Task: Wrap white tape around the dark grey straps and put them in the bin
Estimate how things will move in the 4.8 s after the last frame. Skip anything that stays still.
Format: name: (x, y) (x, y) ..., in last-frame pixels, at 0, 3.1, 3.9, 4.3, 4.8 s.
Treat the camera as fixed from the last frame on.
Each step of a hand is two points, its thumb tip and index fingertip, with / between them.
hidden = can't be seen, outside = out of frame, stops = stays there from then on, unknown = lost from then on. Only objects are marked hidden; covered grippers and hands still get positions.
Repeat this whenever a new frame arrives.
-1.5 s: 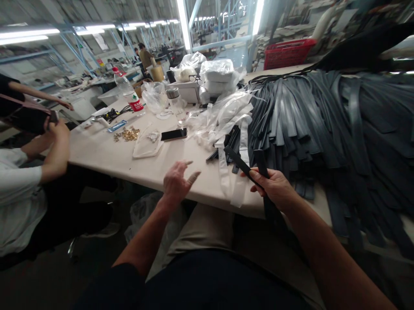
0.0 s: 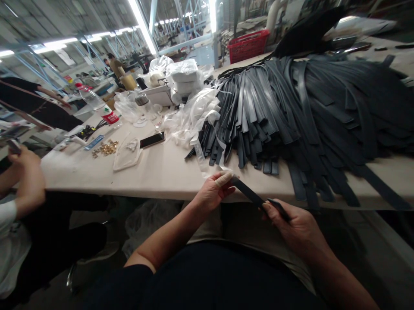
dark grey strap: (256, 199) (246, 196) (230, 192) stops
dark grey strap: (281, 211) (274, 221) (256, 213) (252, 209) (246, 204)
translucent white tape strip: (224, 165) (232, 168) (209, 167) (206, 162) (211, 168)
left hand: (232, 173)/(230, 175) (250, 185)/(256, 191) (224, 178)/(231, 179) (230, 185)/(233, 185) (226, 182)/(231, 182)
right hand: (263, 204)/(263, 216) (256, 212)/(255, 225) (241, 207)/(240, 217) (237, 206)/(236, 217) (235, 200)/(236, 210)

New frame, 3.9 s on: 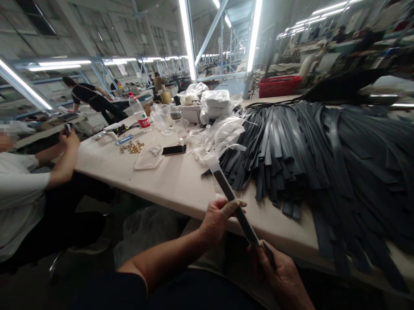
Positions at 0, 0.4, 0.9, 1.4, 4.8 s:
dark grey strap: (270, 257) (266, 250) (259, 242) (259, 243) hidden
translucent white tape strip: (228, 191) (225, 185) (228, 193) (242, 216) hidden
left hand: (242, 207)/(247, 209) (247, 217)/(248, 216) (242, 211)/(246, 213) (240, 210)/(246, 215) outside
right hand: (254, 245)/(250, 256) (250, 242)/(245, 255) (248, 234)/(246, 246) (246, 234)/(247, 249) unknown

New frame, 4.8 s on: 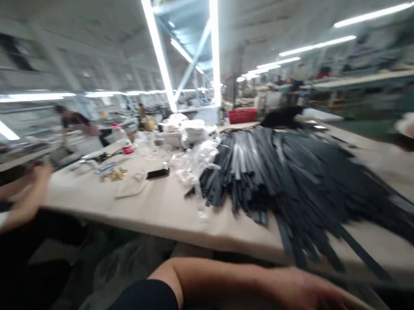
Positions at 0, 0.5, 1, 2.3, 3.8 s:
dark grey strap: hidden hidden hidden (213, 222) (221, 236)

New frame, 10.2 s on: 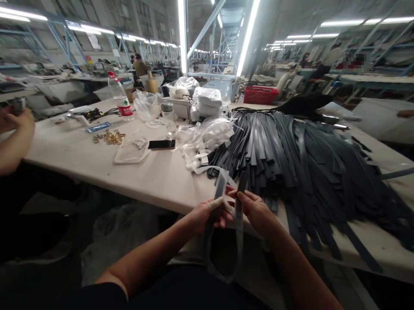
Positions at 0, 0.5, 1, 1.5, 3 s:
dark grey strap: (225, 277) (220, 256) (230, 213) (225, 203) (236, 221)
translucent white tape strip: (212, 250) (215, 236) (223, 221) hidden (238, 240)
left hand: (224, 197)/(230, 210) (218, 193)/(221, 211) (199, 146)/(194, 143) (232, 184)/(235, 192) (235, 196)/(240, 196)
right hand: (238, 192)/(230, 195) (229, 180)/(226, 185) (232, 186)/(227, 191) (223, 202)/(220, 211) (241, 196)/(236, 194)

